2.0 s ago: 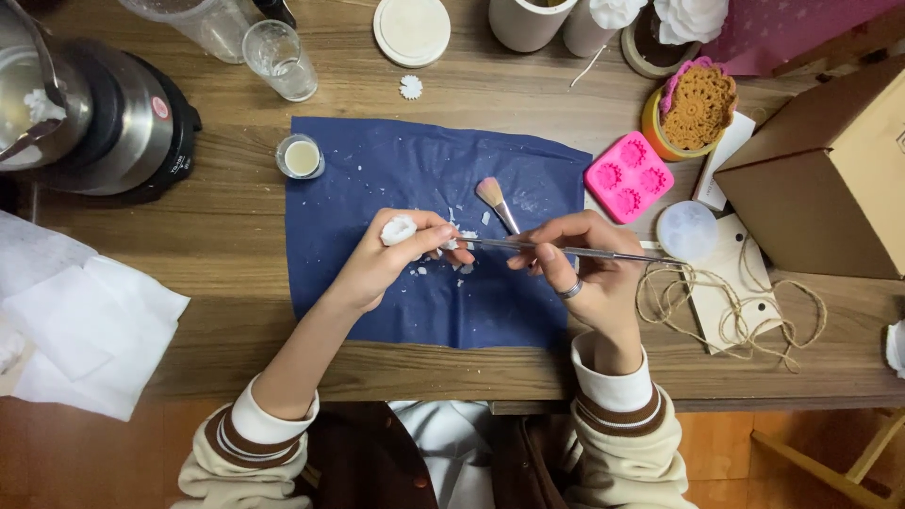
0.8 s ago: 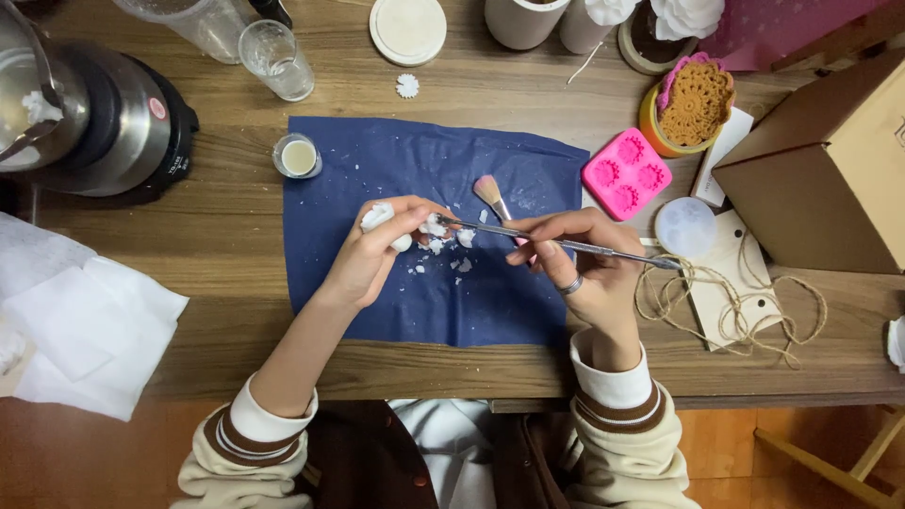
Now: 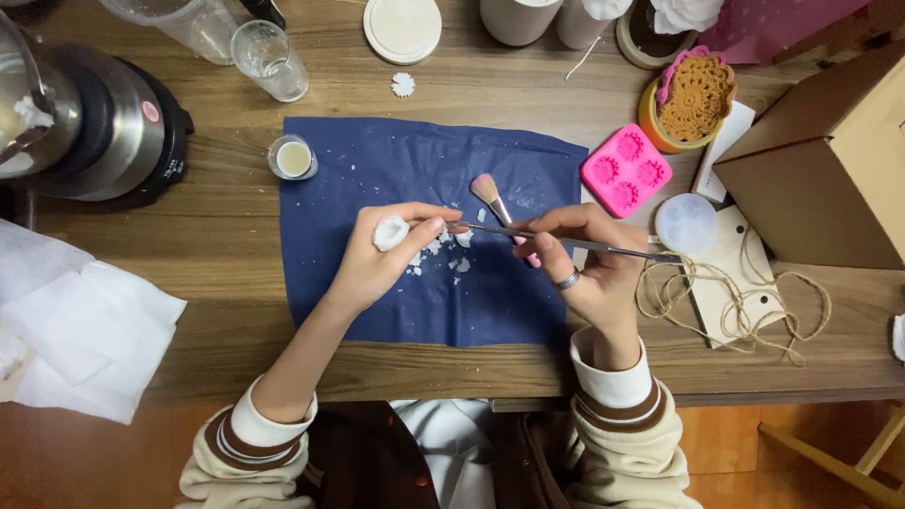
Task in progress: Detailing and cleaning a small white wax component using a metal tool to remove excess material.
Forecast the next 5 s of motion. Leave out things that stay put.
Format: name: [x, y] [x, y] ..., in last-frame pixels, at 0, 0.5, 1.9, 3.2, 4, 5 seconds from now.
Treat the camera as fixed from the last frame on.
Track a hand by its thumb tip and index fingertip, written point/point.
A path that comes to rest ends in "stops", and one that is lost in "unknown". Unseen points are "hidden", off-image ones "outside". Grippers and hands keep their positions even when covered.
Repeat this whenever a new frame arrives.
small white wax piece: [390, 233] [406, 249] [403, 266] [408, 265] [401, 268] [396, 271]
metal sculpting tool: [566, 242] [590, 265] [511, 317] [522, 292] [509, 301] [508, 299]
left hand: [445, 222]/[463, 218] [448, 229]/[436, 238] [448, 236]/[404, 268] stops
right hand: [535, 235]/[534, 228] [557, 254]/[542, 250] [487, 321]/[471, 315] [498, 302]/[477, 290] [485, 307]/[466, 301] [492, 307]/[470, 303]

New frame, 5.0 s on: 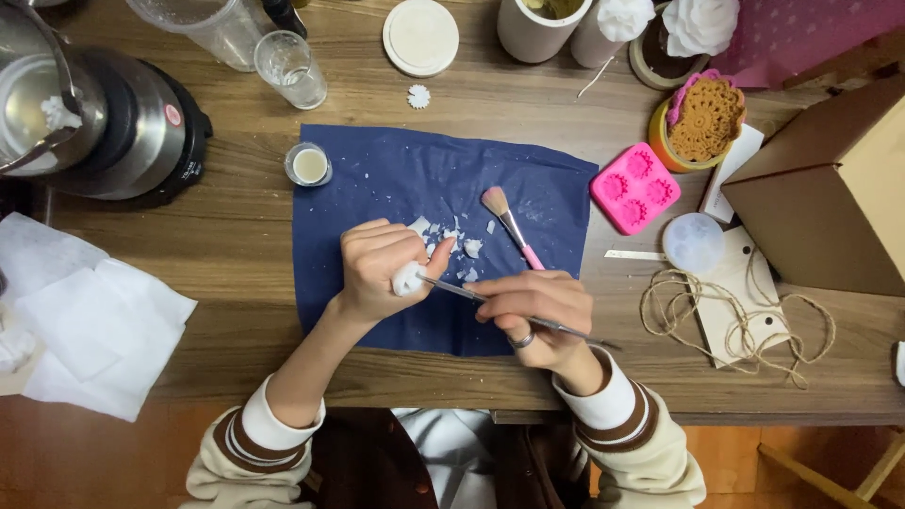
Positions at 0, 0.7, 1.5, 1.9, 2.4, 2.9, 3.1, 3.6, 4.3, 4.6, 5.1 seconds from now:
small white wax piece: [407, 280] [396, 265] [394, 255] [397, 255] [408, 258] [410, 263] [412, 266] stops
metal sculpting tool: [519, 312] [562, 301] [552, 302] [558, 302] [577, 296] [589, 287] [592, 290] [512, 341] [521, 326] stops
left hand: [450, 237]/[414, 273] [443, 230]/[403, 266] [453, 246]/[466, 260] [455, 247]/[468, 258] [461, 254]/[476, 257] [463, 258]/[480, 256] [448, 241]/[455, 254] [449, 237]/[415, 263] stops
right hand: [504, 320]/[480, 314] [567, 314]/[538, 309] [544, 309]/[525, 301] [549, 309]/[533, 298] [558, 295]/[545, 290] [581, 285]/[564, 281] [600, 295]/[579, 286] [493, 355]/[478, 332] [505, 339]/[486, 319] [508, 342]/[489, 325] [502, 346]/[487, 324]

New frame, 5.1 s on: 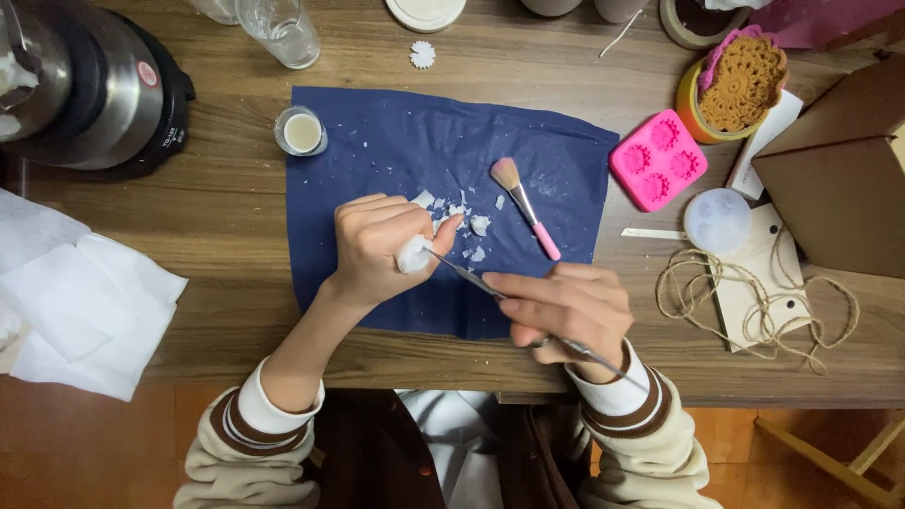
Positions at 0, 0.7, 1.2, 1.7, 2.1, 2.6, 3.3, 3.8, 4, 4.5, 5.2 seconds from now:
small white wax piece: [414, 254] [417, 262] [412, 264] [409, 263] [407, 260] [410, 257] [420, 247] [420, 253] [419, 258] [412, 269] [410, 273]
metal sculpting tool: [534, 318] [533, 327] [540, 324] [527, 328] [545, 318] [541, 319] [561, 311] [537, 319] [541, 322] [546, 329] [540, 331]
left hand: [453, 213]/[416, 249] [460, 219]/[419, 257] [456, 220]/[418, 256] [457, 219]/[416, 257] [454, 214]/[412, 255] [452, 209]/[414, 252] [471, 235]/[424, 244] [463, 220]/[425, 245] [470, 226]/[423, 256] [465, 227]/[414, 267] [470, 238]/[415, 272]
right hand: [515, 340]/[498, 313] [503, 332]/[488, 315] [543, 352]/[518, 328] [506, 340]/[483, 326] [528, 331]/[499, 317] [511, 333]/[488, 313] [543, 331]/[512, 307] [506, 326]/[484, 308] [512, 336]/[487, 310] [532, 346]/[499, 325] [537, 350]/[494, 333]

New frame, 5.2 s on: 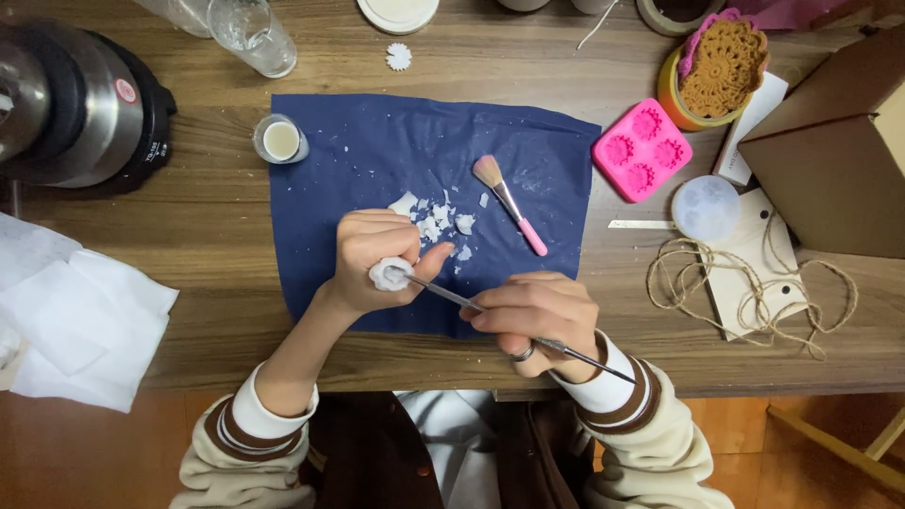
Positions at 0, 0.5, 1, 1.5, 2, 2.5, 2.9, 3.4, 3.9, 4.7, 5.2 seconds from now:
small white wax piece: [390, 274] [403, 267] [391, 276] [394, 281] [396, 275] [388, 271] [398, 273] [342, 248] [378, 254] [386, 246] [392, 245]
metal sculpting tool: [516, 327] [505, 324] [503, 330] [521, 322] [507, 336] [526, 319] [516, 320] [551, 290] [558, 285] [578, 278] [592, 278]
left hand: [449, 237]/[396, 273] [451, 238]/[412, 257] [444, 228]/[393, 271] [443, 231]/[397, 274] [437, 224]/[392, 267] [429, 218]/[387, 266] [433, 217]/[394, 263] [416, 209]/[386, 259] [447, 244]/[463, 250] [452, 236]/[465, 239] [450, 231]/[460, 237]
right hand: [511, 346]/[472, 330] [502, 351]/[473, 331] [508, 361]/[476, 338] [515, 335]/[479, 328] [485, 341]/[462, 331] [543, 335]/[503, 325] [503, 333]/[469, 317] [583, 298]/[546, 294] [553, 287]/[530, 277] [574, 273]/[552, 261] [592, 275]/[568, 263]

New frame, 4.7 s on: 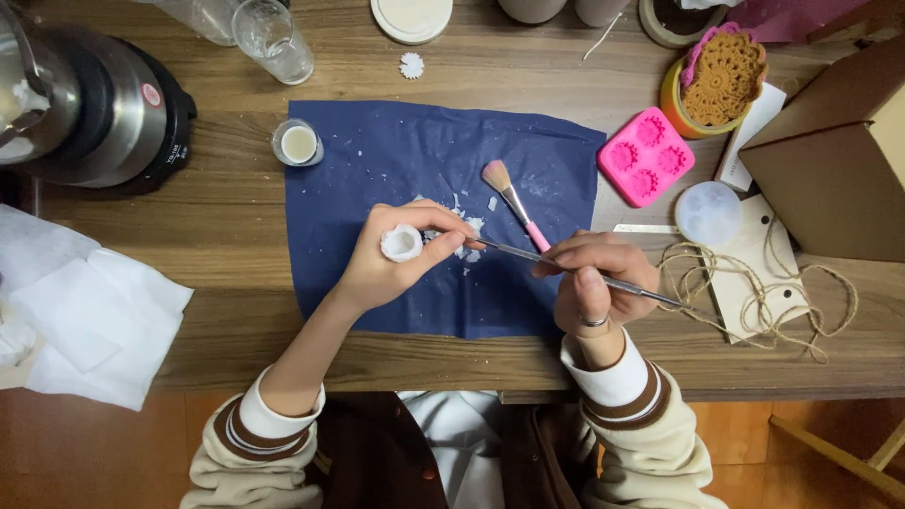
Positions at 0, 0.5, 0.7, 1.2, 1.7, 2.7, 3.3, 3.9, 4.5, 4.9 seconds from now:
small white wax piece: [400, 243] [406, 242] [417, 249] [386, 242] [407, 257] [422, 259] [429, 262] [433, 274] stops
metal sculpting tool: [587, 274] [600, 275] [605, 278] [593, 274] [581, 286] [575, 309] [523, 338] [559, 325] [546, 323] [559, 333]
left hand: [464, 234]/[476, 237] [462, 230]/[472, 235] [466, 234]/[476, 227] [447, 226]/[460, 227] [463, 235]/[471, 236] [465, 231]/[468, 234] [468, 236]/[437, 256] [476, 243]/[428, 270] stops
right hand: [583, 269]/[561, 259] [600, 271]/[577, 261] [605, 272]/[581, 262] [603, 277]/[579, 263] [574, 286]/[554, 276] [587, 319]/[563, 309] [502, 327]/[482, 318] [549, 331]/[508, 320] [535, 327]/[511, 326] [551, 339]/[527, 339]

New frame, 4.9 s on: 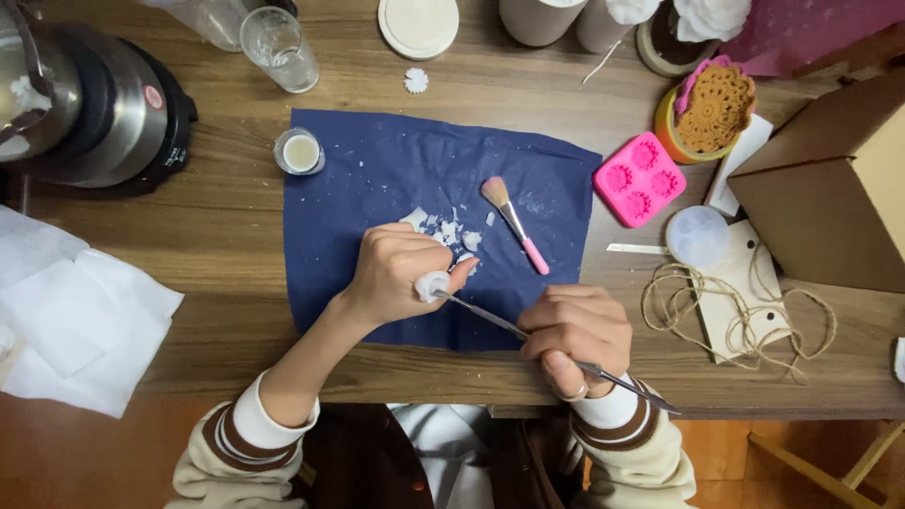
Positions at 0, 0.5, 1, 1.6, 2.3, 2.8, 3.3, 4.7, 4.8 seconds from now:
small white wax piece: [431, 286] [432, 283] [434, 283] [433, 289] [426, 291] [424, 290] [422, 281] stops
metal sculpting tool: [557, 351] [565, 353] [544, 345] [537, 323] [548, 313] [547, 317] [547, 320] [586, 319] [579, 312]
right hand: [549, 357]/[525, 355] [558, 364]/[533, 358] [534, 347]/[511, 347] [551, 333]/[520, 337] [572, 308]/[534, 329] [567, 317]/[529, 332] [567, 331]/[529, 331] [608, 339]/[551, 322] [596, 337]/[539, 317]

